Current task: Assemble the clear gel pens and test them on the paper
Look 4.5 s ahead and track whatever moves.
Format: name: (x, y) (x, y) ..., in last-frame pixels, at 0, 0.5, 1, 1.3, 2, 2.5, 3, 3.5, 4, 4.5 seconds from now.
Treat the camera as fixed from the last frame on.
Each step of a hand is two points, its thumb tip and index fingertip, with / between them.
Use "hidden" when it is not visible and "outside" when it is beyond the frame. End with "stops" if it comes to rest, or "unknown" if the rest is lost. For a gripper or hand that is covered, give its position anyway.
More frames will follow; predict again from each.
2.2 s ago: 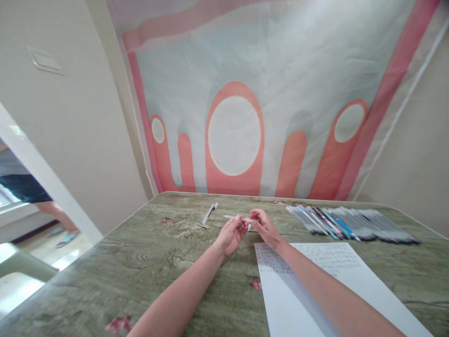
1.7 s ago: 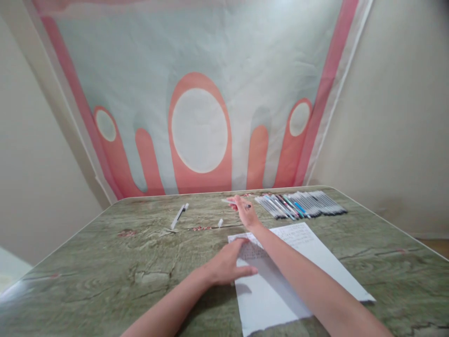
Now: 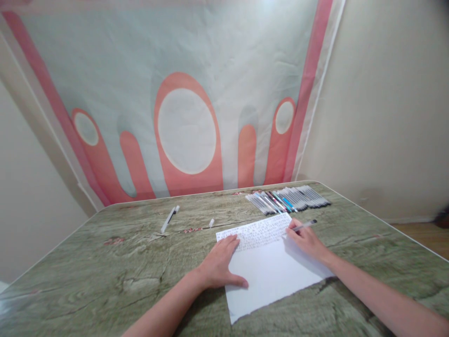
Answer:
clear gel pen: (300, 227) (300, 228) (300, 228) (300, 228) (300, 228) (300, 228) (300, 227) (301, 224) (230, 215) (230, 215)
right hand: (290, 231)/(291, 234) (289, 230)/(291, 234) (290, 230)/(292, 234) (290, 230)/(292, 234) (289, 229)/(292, 234) (290, 230)/(292, 234) (290, 230)/(292, 234) (287, 227)/(289, 231) (227, 214)/(224, 216) (228, 213)/(226, 215)

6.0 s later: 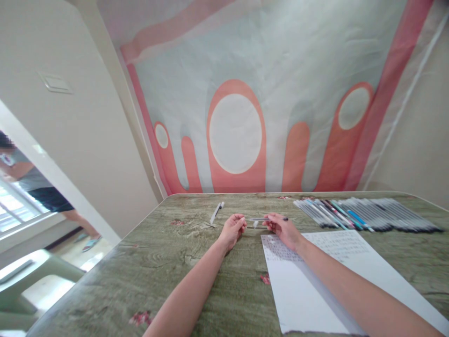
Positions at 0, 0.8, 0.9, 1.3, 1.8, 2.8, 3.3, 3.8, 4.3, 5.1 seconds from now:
clear gel pen: (269, 219) (265, 221) (266, 221) (266, 221) (265, 221) (266, 214) (259, 218) (260, 217) (259, 215) (257, 214)
translucent pen cap: (255, 225) (255, 225) (255, 225) (255, 225) (255, 225) (242, 212) (241, 211) (246, 212) (248, 211) (250, 207)
left hand: (244, 219)/(243, 219) (246, 220)/(244, 218) (246, 220)/(244, 218) (246, 220)/(244, 219) (244, 219)/(244, 219) (244, 211)/(243, 211) (241, 210)/(240, 210) (245, 210)/(244, 210) (247, 210)/(246, 209) (255, 213)/(248, 204)

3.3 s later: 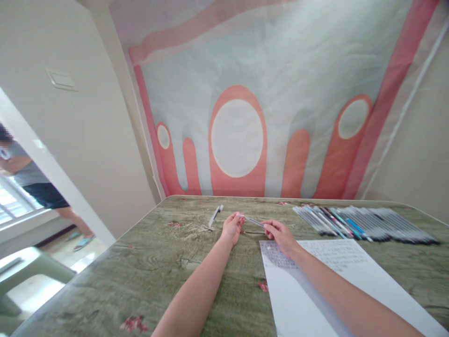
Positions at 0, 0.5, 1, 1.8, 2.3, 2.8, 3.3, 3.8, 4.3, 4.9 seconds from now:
clear gel pen: (258, 223) (259, 222) (259, 220) (257, 218) (280, 213) (300, 212) stops
translucent pen cap: (241, 215) (245, 216) (248, 215) (250, 211) (276, 207) (295, 207) stops
left hand: (240, 214)/(240, 214) (245, 214)/(243, 214) (247, 214)/(246, 213) (255, 218)/(248, 208) (279, 252)/(269, 220) (279, 255)/(271, 225) (279, 255)/(272, 226) (279, 254)/(272, 226) (279, 255)/(271, 227) (229, 211)/(231, 204)
right hand: (265, 226)/(263, 225) (265, 225)/(262, 225) (266, 225)/(263, 224) (263, 226)/(260, 225) (283, 219)/(284, 217) (304, 218)/(307, 217) (305, 218)/(308, 217) (305, 216)/(311, 209) stops

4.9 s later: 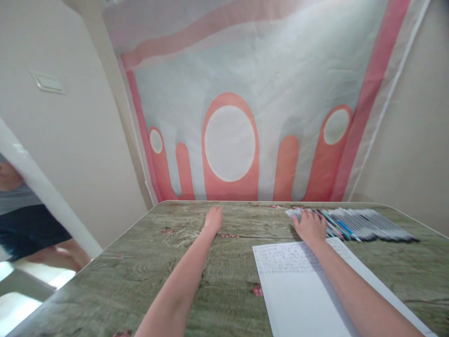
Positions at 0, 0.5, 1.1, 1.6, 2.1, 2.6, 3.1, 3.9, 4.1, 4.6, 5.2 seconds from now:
clear gel pen barrel: (208, 220) (208, 220) (208, 220) (208, 220) (208, 220) (234, 236) (237, 226) (218, 221) (217, 222) (220, 221) (238, 226)
white paper sheet with handwriting: (323, 289) (323, 289) (323, 289) (323, 288) (319, 283) (324, 282) (316, 283) (305, 284) stops
thin black ink refill: (254, 237) (254, 237) (254, 237) (254, 237) (254, 237) (254, 237) (256, 235) (243, 226) (241, 228) (241, 229) (246, 227)
left hand: (223, 216)/(225, 209) (215, 225)/(222, 220) (234, 242)/(244, 234) unknown
right hand: (296, 217)/(302, 212) (297, 218)/(299, 212) (289, 217)/(288, 212) (281, 224)/(278, 220) (282, 224)/(278, 220) (268, 225)/(265, 222) (260, 229)/(259, 231) (255, 235)/(253, 237) (256, 236)/(254, 238) (254, 236)/(253, 237) (255, 229)/(256, 231)

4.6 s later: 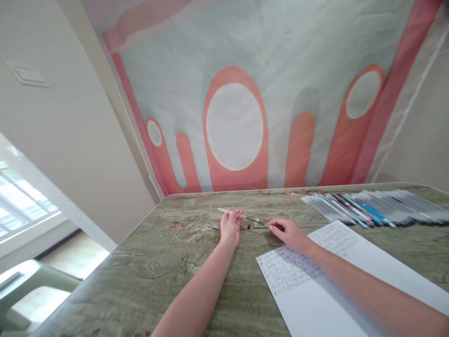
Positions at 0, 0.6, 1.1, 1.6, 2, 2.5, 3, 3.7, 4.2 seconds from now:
clear gel pen barrel: (231, 213) (253, 217) (235, 213) (235, 215) (235, 214) (236, 214) (242, 215) stops
small black pen end plug: (249, 227) (249, 227) (249, 227) (248, 226) (256, 228) (254, 229) (262, 215) stops
left hand: (233, 212)/(232, 211) (256, 218)/(258, 218) (233, 212)/(237, 214) (233, 212)/(237, 215) (234, 213)/(238, 216) (235, 212)/(239, 216) (243, 213)/(245, 216) stops
right hand: (271, 228)/(269, 228) (273, 221)/(274, 222) (269, 228)/(267, 227) (250, 233)/(246, 231) (259, 228)/(255, 228) (257, 235)/(253, 236) (267, 218)/(263, 217) stops

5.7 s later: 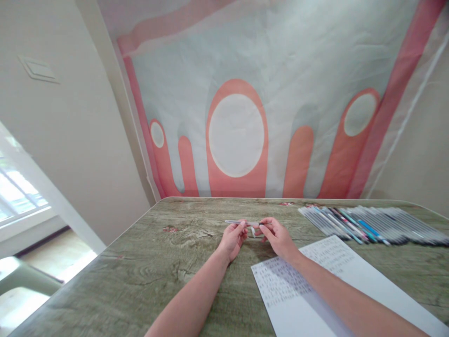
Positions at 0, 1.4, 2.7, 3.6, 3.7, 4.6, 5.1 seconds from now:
right hand: (263, 226)/(262, 224) (266, 226)/(263, 238) (265, 226)/(264, 233) (266, 225)/(265, 236) (265, 226)/(264, 233) (265, 226)/(265, 236) (266, 225)/(266, 237)

